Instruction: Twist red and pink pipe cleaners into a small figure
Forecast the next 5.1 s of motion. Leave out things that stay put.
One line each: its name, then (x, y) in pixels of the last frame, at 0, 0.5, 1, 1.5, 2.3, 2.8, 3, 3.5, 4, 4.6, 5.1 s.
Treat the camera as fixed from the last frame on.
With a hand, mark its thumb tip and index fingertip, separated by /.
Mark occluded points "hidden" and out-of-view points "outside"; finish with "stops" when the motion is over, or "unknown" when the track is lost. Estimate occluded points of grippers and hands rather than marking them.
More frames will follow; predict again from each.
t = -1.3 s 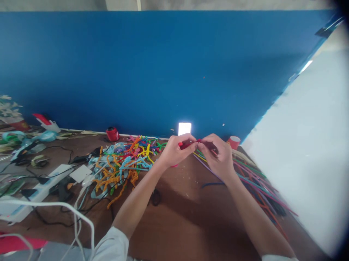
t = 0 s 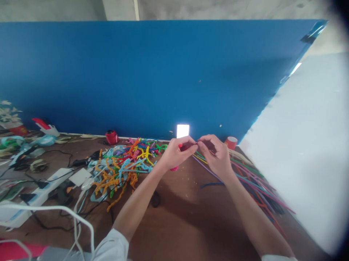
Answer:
red and pink pipe cleaner figure: (187, 146) (181, 149) (180, 148) (187, 152) (187, 146) (186, 147) (186, 146) (186, 146) (187, 145) stops
left hand: (200, 147)/(196, 150) (199, 145)/(194, 151) (200, 146)/(194, 153) (196, 148)/(195, 149) (195, 146)/(194, 149) (191, 145)/(190, 150) (191, 144)/(190, 149) (190, 143)/(190, 147) (190, 143)/(189, 148) (189, 140)/(187, 146) (189, 140)/(187, 145)
right hand: (199, 144)/(198, 142) (200, 147)/(197, 145) (199, 147)/(196, 148) (197, 147)/(199, 151) (197, 144)/(197, 146) (197, 146)/(195, 147) (198, 144)/(196, 143) (198, 147)/(195, 144) (197, 147)/(196, 148) (196, 146)/(195, 141) (192, 150)/(190, 144)

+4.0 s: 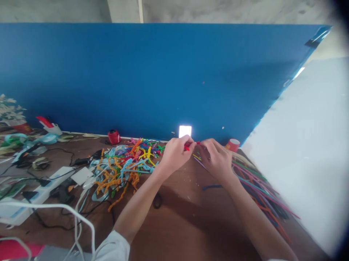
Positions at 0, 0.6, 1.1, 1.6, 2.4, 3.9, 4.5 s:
red and pink pipe cleaner figure: (190, 146) (189, 144) (188, 144) (190, 144) (191, 146) (194, 152) (192, 146)
left hand: (194, 144)/(193, 149) (193, 141)/(191, 146) (193, 141)/(191, 146) (196, 141)/(195, 146) (198, 145)/(197, 149) (199, 148)/(199, 149) (201, 146)/(198, 152)
right hand: (201, 148)/(200, 149) (200, 147)/(199, 141) (196, 150)/(194, 145) (202, 147)/(199, 143) (202, 149)/(197, 142) (205, 144)/(206, 152) (205, 150)/(199, 145)

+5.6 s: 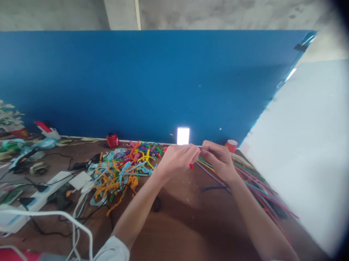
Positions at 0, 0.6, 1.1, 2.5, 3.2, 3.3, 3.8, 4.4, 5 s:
red and pink pipe cleaner figure: (192, 162) (190, 153) (187, 146) (191, 151) (186, 148) (185, 147) (186, 150) (191, 163) (191, 159)
left hand: (195, 154)/(193, 159) (196, 148)/(196, 150) (193, 147)/(192, 153) (196, 149)/(199, 148) (195, 148)/(193, 153) (194, 149)/(192, 155) (196, 153)/(193, 158) (195, 155)/(191, 161) (194, 152)/(190, 156)
right hand: (202, 152)/(204, 159) (199, 146)/(201, 154) (199, 150)/(194, 148) (201, 148)/(203, 154) (200, 151)/(193, 145) (200, 154)/(192, 147) (200, 154)/(197, 154) (200, 152)/(201, 158) (199, 149)/(195, 150)

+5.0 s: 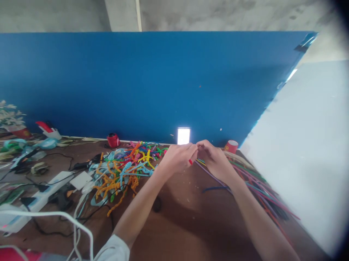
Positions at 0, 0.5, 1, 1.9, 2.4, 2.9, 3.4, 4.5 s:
red and pink pipe cleaner figure: (191, 159) (190, 149) (192, 147) (194, 140) (195, 139) (192, 136) (193, 140) (196, 141)
left hand: (194, 152)/(191, 156) (195, 148)/(196, 151) (196, 148)/(195, 154) (190, 143)/(186, 148) (187, 139)/(188, 147) (188, 140)/(188, 142) (194, 144)/(192, 148) (195, 147)/(191, 152)
right hand: (200, 149)/(196, 150) (200, 149)/(198, 151) (203, 148)/(201, 149) (211, 142)/(210, 144) (211, 142)/(209, 144) (208, 142)/(203, 144) (206, 144)/(202, 145) (203, 145)/(201, 144)

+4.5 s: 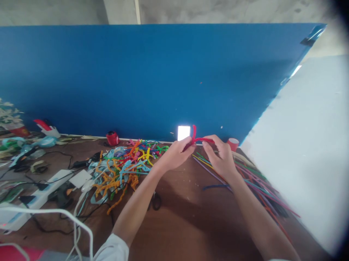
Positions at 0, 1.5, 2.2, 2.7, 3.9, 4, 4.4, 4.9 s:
red and pink pipe cleaner figure: (196, 139) (190, 135) (189, 144) (190, 146) (186, 153) (187, 153) (190, 150) (187, 154)
left hand: (195, 146)/(191, 151) (188, 135)/(184, 143) (194, 142)/(179, 120) (199, 147)/(201, 147) (199, 151)/(198, 155) (197, 151)/(197, 155) (194, 152)/(193, 156) (192, 150)/(192, 153)
right hand: (203, 144)/(201, 143) (206, 139)/(205, 143) (203, 144)/(203, 150) (200, 145)/(202, 151) (201, 150)/(201, 152) (202, 150)/(201, 152) (202, 150)/(201, 153) (199, 152)/(199, 156)

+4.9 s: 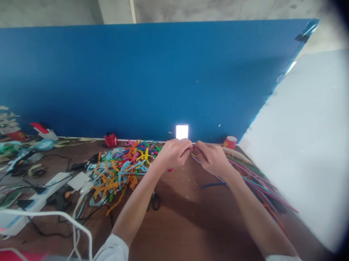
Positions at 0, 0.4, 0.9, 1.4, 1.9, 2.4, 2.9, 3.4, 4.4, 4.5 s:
red and pink pipe cleaner figure: (184, 153) (186, 151) (186, 148) (181, 149) (179, 160) (177, 165) stops
right hand: (196, 151)/(197, 154) (196, 150)/(200, 157) (192, 145)/(191, 147) (193, 148)/(192, 149) (195, 150)/(193, 151) (196, 152)/(196, 154) stops

